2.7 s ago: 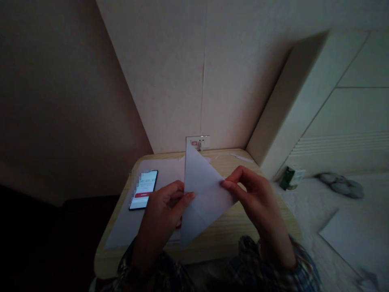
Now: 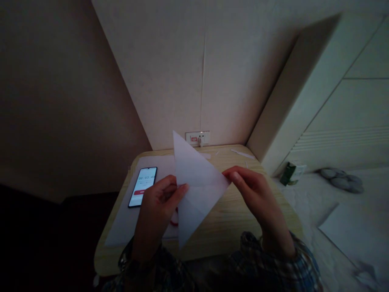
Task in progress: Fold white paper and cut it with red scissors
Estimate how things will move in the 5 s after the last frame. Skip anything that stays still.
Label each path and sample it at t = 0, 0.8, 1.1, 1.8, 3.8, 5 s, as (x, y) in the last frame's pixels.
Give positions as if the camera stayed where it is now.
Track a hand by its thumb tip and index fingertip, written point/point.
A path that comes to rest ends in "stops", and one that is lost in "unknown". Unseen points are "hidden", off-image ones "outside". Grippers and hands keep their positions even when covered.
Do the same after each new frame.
folded white paper: (196, 187) (197, 176) (199, 172) (202, 172) (172, 172) (191, 188)
red-handled scissors: (174, 217) (174, 217) (174, 217) (174, 217) (198, 195) (222, 179)
left hand: (190, 186)/(187, 191) (190, 181)/(192, 180) (184, 178)/(184, 184) (191, 181)/(187, 182) (165, 171)/(154, 163) (192, 188)/(187, 180)
right hand: (225, 176)/(221, 184) (227, 170)/(223, 178) (225, 172)/(226, 182) (217, 176)/(218, 183) (192, 193)/(193, 191) (201, 185)/(220, 173)

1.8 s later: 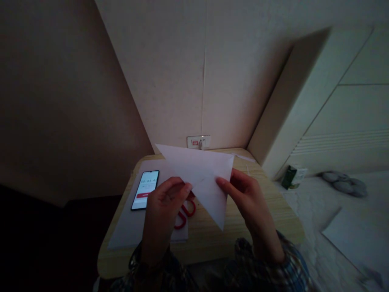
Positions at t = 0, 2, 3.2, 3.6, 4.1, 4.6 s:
folded white paper: (202, 175) (173, 175) (191, 191) (192, 187) (192, 186) (190, 191)
red-handled scissors: (182, 208) (199, 197) (221, 182) (221, 181) (225, 180) (241, 181)
left hand: (192, 183)/(188, 185) (167, 175)/(157, 167) (192, 191)/(188, 183) (193, 187)/(183, 177) (195, 187)/(173, 170) (191, 191)/(196, 186)
right hand: (216, 179)/(217, 186) (193, 195)/(194, 194) (201, 188)/(219, 176) (202, 185)/(220, 176) (205, 183)/(223, 175) (220, 186)/(234, 177)

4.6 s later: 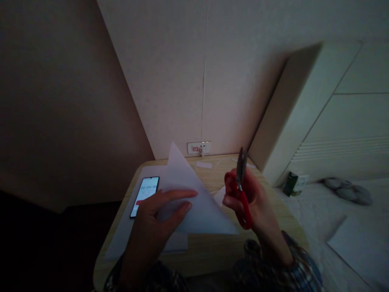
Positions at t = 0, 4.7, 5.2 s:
folded white paper: (190, 200) (200, 191) (184, 159)
red-handled scissors: (239, 190) (233, 175) (228, 170)
left hand: (191, 200)/(196, 195) (196, 184)/(196, 174) (188, 157)/(183, 152)
right hand: (219, 195)/(234, 185) (233, 171)/(233, 192) unknown

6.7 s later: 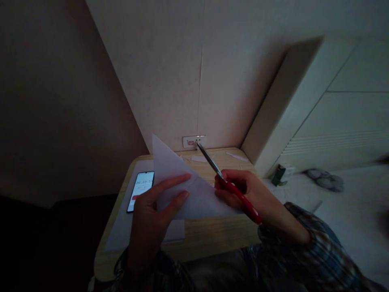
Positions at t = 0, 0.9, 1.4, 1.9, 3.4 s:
folded white paper: (182, 188) (172, 184) (169, 187) (164, 176) (156, 177)
red-handled scissors: (226, 183) (229, 185) (230, 192) (228, 188) (231, 210)
left hand: (186, 190)/(185, 179) (180, 187)/(174, 175) (176, 190)/(167, 175) unknown
right hand: (214, 199)/(223, 196) (219, 198)/(225, 197) (216, 202)/(228, 202) (211, 196)/(217, 196) (218, 214)/(220, 222)

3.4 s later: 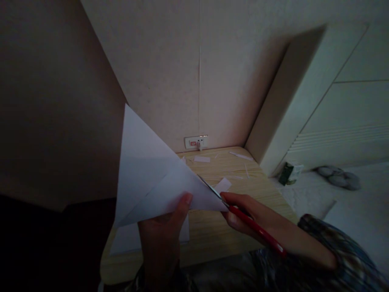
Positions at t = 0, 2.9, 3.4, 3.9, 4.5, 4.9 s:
folded white paper: (155, 177) hidden hidden (120, 180) (163, 179) (194, 190)
red-handled scissors: (233, 210) (235, 203) (225, 201) (223, 199) (221, 202) (238, 218)
right hand: (219, 215)/(222, 224) (238, 202)/(238, 203) (230, 204)/(231, 204) (227, 201)/(227, 198) (227, 203)/(226, 201) (212, 189)/(209, 191)

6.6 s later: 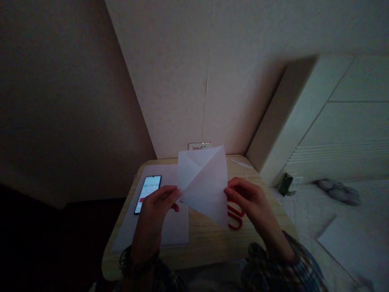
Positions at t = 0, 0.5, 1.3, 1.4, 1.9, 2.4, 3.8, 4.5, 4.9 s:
folded white paper: (205, 182) (208, 187) (209, 185) (210, 189) (212, 204) (208, 202) (207, 195) (206, 199) (202, 199)
left hand: (181, 191)/(179, 191) (183, 191)/(174, 193) (188, 200)/(190, 192) (189, 201)/(190, 193) (188, 204)/(190, 191) (185, 199)/(190, 181) (194, 202)/(188, 176) (192, 202)/(185, 176) (187, 199)/(179, 173)
right hand: (224, 189)/(226, 193) (225, 191)/(229, 199) (230, 190)/(234, 198) (230, 190)/(234, 198) (230, 189)/(233, 196) (228, 188)/(230, 195) (228, 185)/(229, 191) (228, 189)/(227, 180) (233, 217)/(215, 211)

